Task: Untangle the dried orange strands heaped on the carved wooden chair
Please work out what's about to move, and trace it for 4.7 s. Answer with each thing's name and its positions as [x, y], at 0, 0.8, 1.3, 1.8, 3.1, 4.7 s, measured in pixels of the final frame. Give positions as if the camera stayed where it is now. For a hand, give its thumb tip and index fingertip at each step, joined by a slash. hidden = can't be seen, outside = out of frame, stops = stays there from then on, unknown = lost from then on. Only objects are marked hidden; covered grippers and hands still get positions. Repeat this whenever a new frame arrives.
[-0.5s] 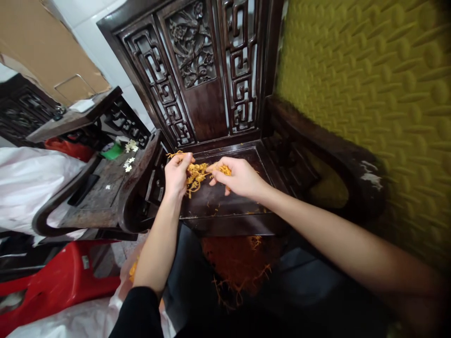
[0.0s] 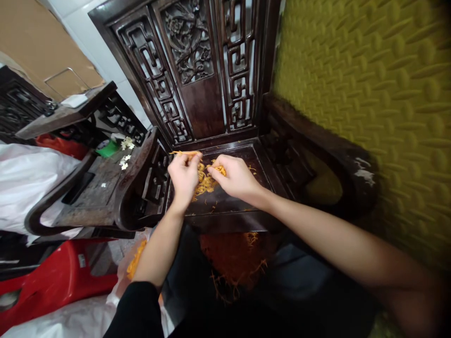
orange branching sprig: [201, 177] [183, 172] [202, 179] [207, 177] [207, 160] [209, 178]
handful of plucked orange florets: [220, 170] [229, 165] [228, 161] [230, 157] [237, 157] hidden
left hand: [197, 151]/[196, 155] [173, 143]/[172, 150] [191, 148]/[191, 152] [189, 144]/[187, 154] [183, 156]/[187, 164] [208, 174]/[207, 172]
right hand: [209, 169]/[213, 174] [216, 160]/[218, 166] [210, 163]/[207, 159] [216, 157]/[222, 161] [225, 155]/[223, 154] unknown

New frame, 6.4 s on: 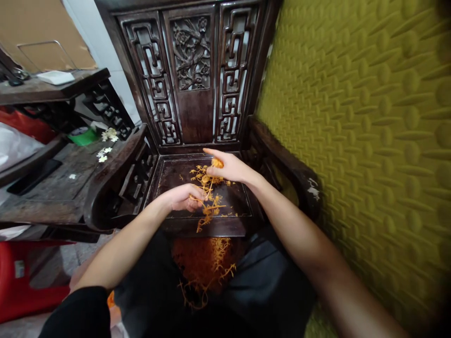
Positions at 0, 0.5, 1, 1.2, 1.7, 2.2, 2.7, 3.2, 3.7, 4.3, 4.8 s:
orange branching sprig: [209, 195] [185, 194] [185, 194] [183, 190] [184, 183] [186, 160] [188, 167] [167, 145] [191, 170] [203, 160] [185, 152]
handful of plucked orange florets: [217, 163] hidden hidden hidden hidden [234, 161] [212, 168] [213, 185] [219, 165] [213, 173] [217, 168]
left hand: [204, 200]/[205, 199] [180, 195]/[178, 197] [182, 188]/[177, 184] [178, 188]/[178, 187] [171, 178]/[170, 175] [178, 166]/[178, 168] [175, 162]/[178, 163] [164, 154]/[163, 156] [177, 192]/[186, 171] [197, 163]/[197, 163] [188, 155]/[184, 153]
right hand: [203, 172]/[202, 150] [205, 198]/[201, 167] [192, 196]/[194, 181] [192, 188]/[199, 186] [203, 173]/[212, 175] [224, 146]/[224, 149] [195, 167]/[207, 177] [200, 166]/[196, 178] [205, 160]/[208, 166] [198, 173]/[196, 176] [203, 168]/[199, 154]

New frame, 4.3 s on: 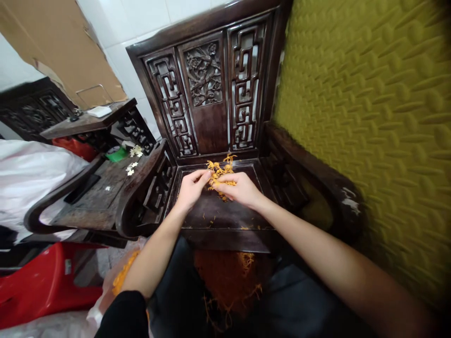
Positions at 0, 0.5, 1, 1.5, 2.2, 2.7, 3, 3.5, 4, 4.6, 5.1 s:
orange branching sprig: [218, 172] [201, 165] [212, 168] [194, 179] [214, 181] [218, 184] [219, 196] [212, 190] [213, 189] [198, 190] [201, 198]
handful of plucked orange florets: [229, 184] [233, 179] [234, 176] [221, 201] [244, 170] [233, 172] [252, 155] [243, 174] [235, 183] [261, 162] [226, 179]
left hand: [212, 175]/[213, 174] [203, 168]/[200, 166] [210, 170]/[203, 171] [197, 163]/[194, 167] [217, 184]/[216, 170] [222, 178]/[215, 175] [218, 181]/[204, 179] [208, 179]/[199, 173] [207, 180]/[200, 172] [196, 179]/[193, 174] [200, 185]/[201, 177]
right hand: [213, 185]/[212, 188] [218, 179]/[215, 165] [218, 172]/[219, 172] [210, 206]/[202, 205] [244, 148]/[234, 151] [220, 171]/[218, 167] [244, 155]/[244, 155] [236, 169]/[233, 158] [225, 168]/[220, 176] [251, 155]/[251, 158] [214, 177]/[212, 182]

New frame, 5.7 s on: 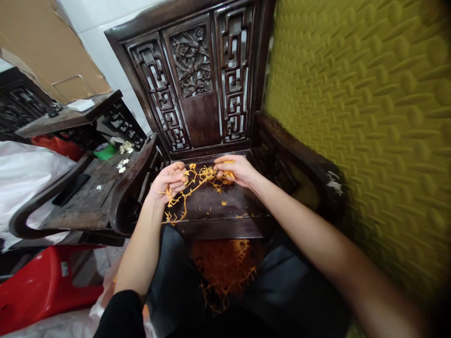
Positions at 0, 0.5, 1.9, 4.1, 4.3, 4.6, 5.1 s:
orange branching sprig: [187, 188] [196, 194] [186, 191] [186, 191] [191, 189] [204, 214] hidden
handful of plucked orange florets: [229, 172] [223, 168] [229, 192] [115, 285] hidden hidden hidden
left hand: [184, 177]/[183, 170] [197, 182]/[192, 174] [224, 207]/[225, 205] [119, 274]/[123, 272] [118, 273]/[121, 270] [108, 271]/[112, 265] [202, 278]/[204, 269]
right hand: [217, 168]/[217, 164] [211, 162]/[214, 165] [231, 195]/[228, 192] [145, 227]/[152, 225] [186, 208]/[186, 194] [207, 244]/[210, 236] [222, 189]/[217, 181]

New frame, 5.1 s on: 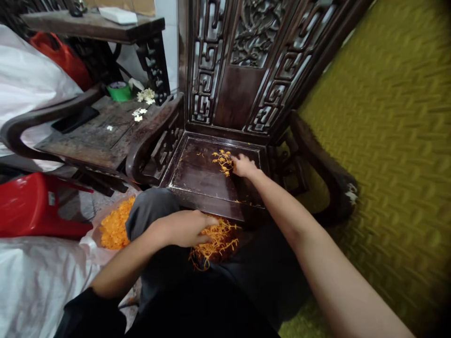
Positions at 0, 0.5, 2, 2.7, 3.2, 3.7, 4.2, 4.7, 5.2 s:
orange branching sprig: [225, 161] [218, 142] [226, 174] [243, 169] [221, 168] [198, 178] [205, 181] [204, 175] [214, 178]
small bunch of orange florets: hidden hidden [275, 155] [270, 153] [265, 152] [247, 157] [229, 162] [343, 130] [327, 129]
left hand: [212, 235]/[215, 228] [227, 133]/[223, 139] [251, 154]/[244, 163] [258, 146]/[255, 150] [241, 149]/[232, 158] [226, 155]/[218, 162] [227, 157]/[220, 166] [227, 152]/[221, 159] [235, 154]/[230, 160]
right hand: [233, 170]/[230, 161] [232, 162]/[228, 158] [291, 126]/[280, 143] [262, 139]/[255, 152] [268, 128]/[260, 145] [302, 119]/[292, 142] [222, 165]/[219, 149] [339, 115]/[314, 120] [344, 119]/[310, 127]

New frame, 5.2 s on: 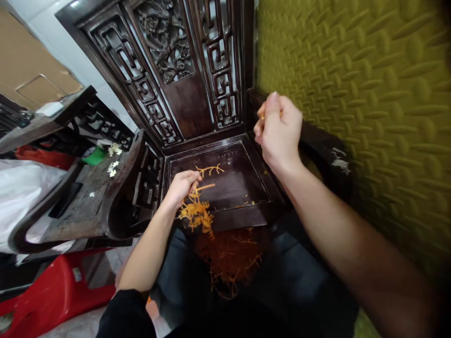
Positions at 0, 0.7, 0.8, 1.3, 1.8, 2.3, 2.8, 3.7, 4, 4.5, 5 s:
orange branching sprig: [197, 203] [201, 167] [201, 166] [188, 159] [173, 148] [195, 185] [201, 186] [201, 180] [203, 173] [200, 176] [188, 167]
small bunch of orange florets: [262, 117] [228, 157] [224, 162] [208, 181] [218, 172] [228, 163] [216, 174] [213, 176] [233, 151] [211, 177] [226, 165]
left hand: [201, 173]/[200, 181] [193, 169]/[189, 170] [194, 170]/[191, 171] [173, 161]/[169, 165] [164, 159]/[159, 161] [183, 175]/[187, 174] [201, 182]/[196, 168] [197, 168]/[201, 167] [192, 165]/[196, 164] [195, 165]/[198, 164] [179, 160]/[182, 159]
right hand: [268, 103]/[247, 121] [191, 185]/[194, 175] [192, 180]/[194, 174] [195, 179]/[191, 183] [186, 212]/[195, 227] [212, 163]/[207, 159] [205, 179]/[203, 180] [196, 181]/[211, 191] [223, 147]/[224, 157] [196, 178]/[203, 180] [212, 169]/[205, 159]

